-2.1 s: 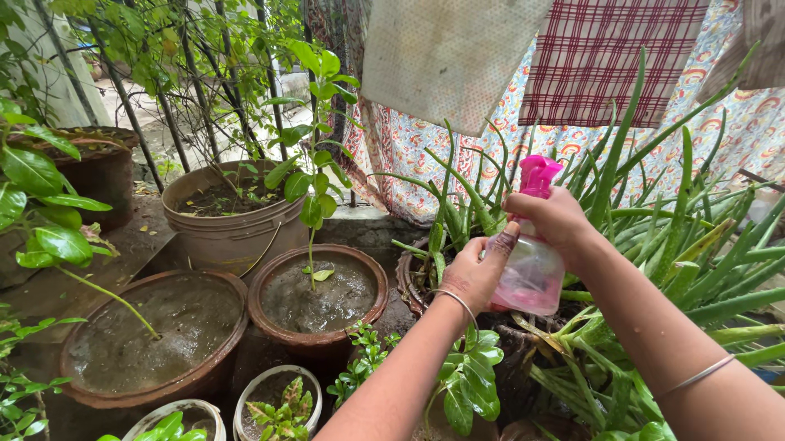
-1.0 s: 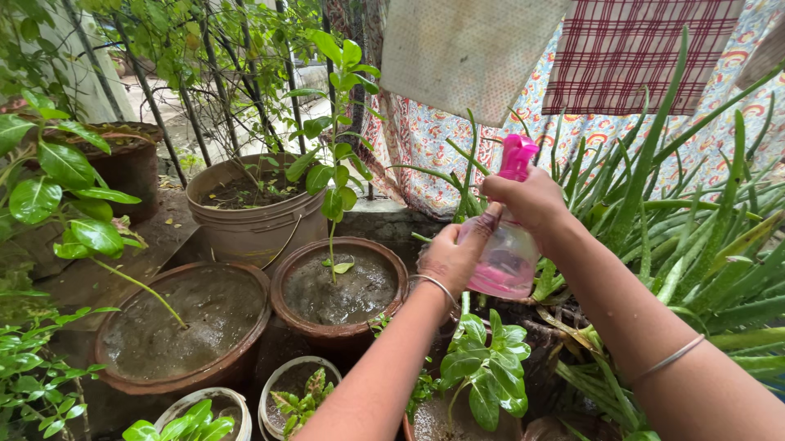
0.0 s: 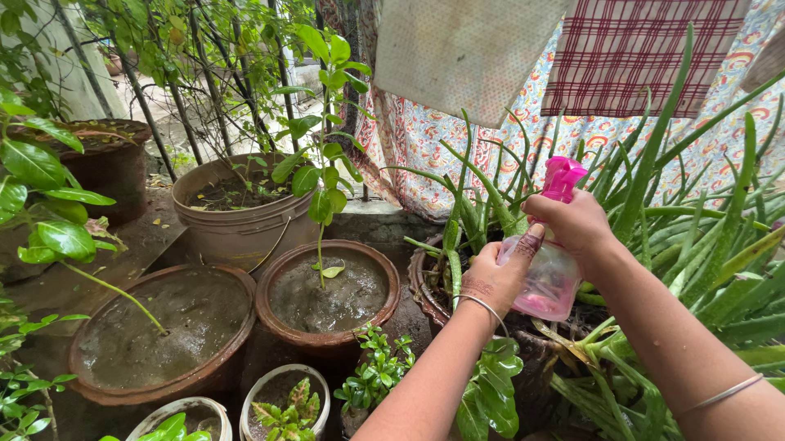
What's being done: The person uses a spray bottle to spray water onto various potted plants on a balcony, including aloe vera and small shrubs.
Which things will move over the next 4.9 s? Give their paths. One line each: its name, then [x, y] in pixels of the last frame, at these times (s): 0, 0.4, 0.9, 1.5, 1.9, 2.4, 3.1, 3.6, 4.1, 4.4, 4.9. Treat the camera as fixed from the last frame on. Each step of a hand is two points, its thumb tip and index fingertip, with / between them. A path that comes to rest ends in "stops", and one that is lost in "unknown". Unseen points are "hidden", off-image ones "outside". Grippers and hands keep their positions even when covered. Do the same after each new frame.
clear spray bottle with pink trigger: [549, 254] [491, 253] [394, 266] [312, 297] [279, 338] [293, 351] [306, 337] [317, 335] [285, 375] [266, 399] [247, 411]
left hand: [540, 235]/[519, 253] [480, 234]/[466, 253] [373, 246]/[377, 258] [293, 270]/[310, 288] [244, 312]/[278, 331] [265, 323]/[286, 335] [288, 312]/[299, 332] [301, 315]/[309, 324] [272, 351]/[279, 361] [249, 374]/[256, 381] [196, 382]/[236, 366]
right hand: [529, 207]/[538, 207] [471, 211]/[478, 217] [367, 220]/[379, 221] [261, 257]/[275, 251] [236, 302]/[254, 298] [241, 327]/[248, 316] [244, 313]/[262, 292] [265, 307]/[276, 287] [230, 343]/[241, 325] [199, 367]/[218, 354] [181, 372]/[211, 339]

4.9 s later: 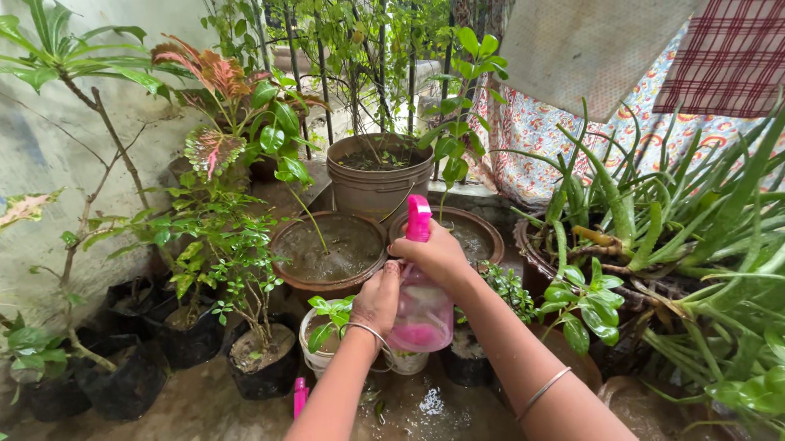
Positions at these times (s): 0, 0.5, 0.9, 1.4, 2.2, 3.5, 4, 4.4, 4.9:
clear spray bottle with pink trigger: [421, 287] [402, 293] [351, 301] [345, 296] [274, 294] [286, 281] [285, 285] [279, 292] [267, 289]
left hand: [391, 261]/[401, 266] [374, 268]/[376, 281] [322, 279]/[328, 290] [314, 274]/[319, 280] [235, 274]/[252, 287] [257, 267]/[280, 274] [258, 272]/[280, 278] [250, 265]/[278, 279] [238, 273]/[258, 281]
right hand: [394, 246]/[404, 234] [375, 255]/[385, 249] [325, 263]/[338, 255] [313, 260]/[326, 248] [224, 254]/[236, 231] [242, 239]/[244, 220] [236, 245]/[242, 234] [231, 246]/[236, 232] [218, 249]/[212, 227]

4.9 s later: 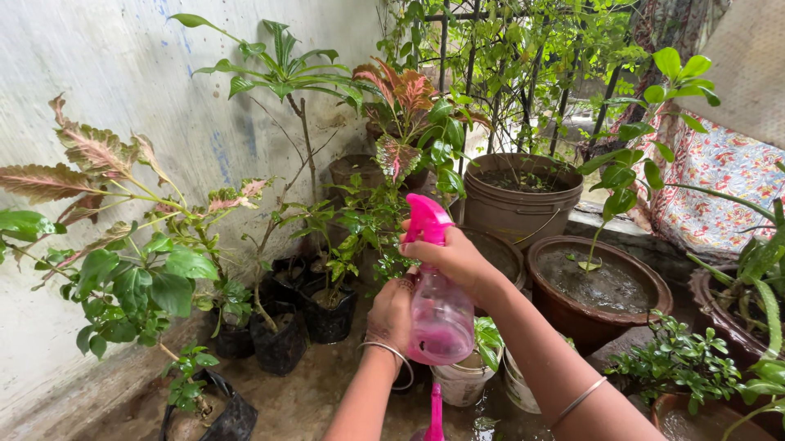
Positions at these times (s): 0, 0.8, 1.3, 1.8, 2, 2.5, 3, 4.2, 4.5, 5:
clear spray bottle with pink trigger: [437, 294] [509, 296] [497, 279] [386, 277] [384, 283] [409, 282] [389, 258] [346, 262] [345, 259] [361, 259]
left hand: [410, 273]/[420, 284] [483, 274]/[486, 290] [468, 259]/[475, 268] [346, 261]/[366, 258] [344, 267]/[364, 260] [373, 266]/[394, 272] [347, 239]/[374, 241] [299, 241]/[326, 258] [299, 241]/[324, 259] [316, 240]/[344, 260]
right hand: [410, 249]/[402, 227] [487, 246]/[485, 239] [473, 223]/[472, 214] [358, 232]/[363, 207] [364, 240]/[380, 238] [386, 239]/[399, 236] [367, 211]/[386, 214] [323, 210]/[335, 221] [321, 210]/[331, 221] [333, 210]/[339, 208]

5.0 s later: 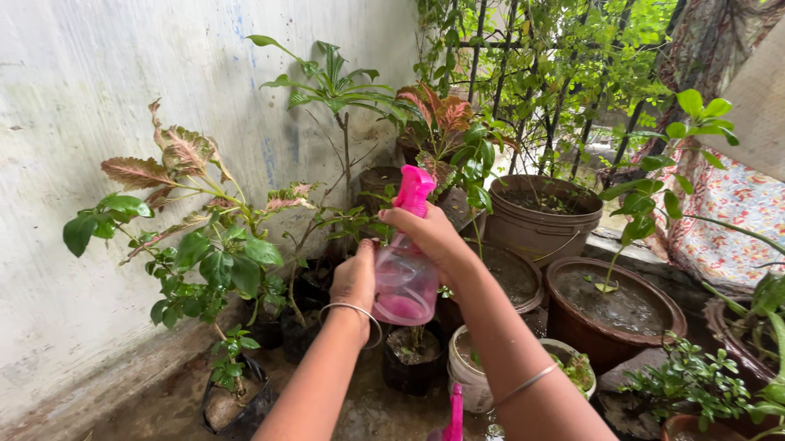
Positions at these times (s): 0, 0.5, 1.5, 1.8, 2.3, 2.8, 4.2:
clear spray bottle with pink trigger: [406, 260] [441, 260] [458, 261] [460, 266] [442, 263] [352, 271] [229, 271]
left hand: [367, 240]/[388, 260] [405, 242]/[421, 263] [425, 244]/[442, 263] [430, 247]/[444, 268] [408, 248]/[428, 255] [322, 251]/[343, 260] [179, 262]/[217, 252]
right hand: [388, 214]/[391, 213] [425, 218]/[427, 220] [441, 219]/[447, 212] [447, 227]/[455, 229] [423, 224]/[431, 220] [320, 224]/[327, 210] [184, 216]/[195, 217]

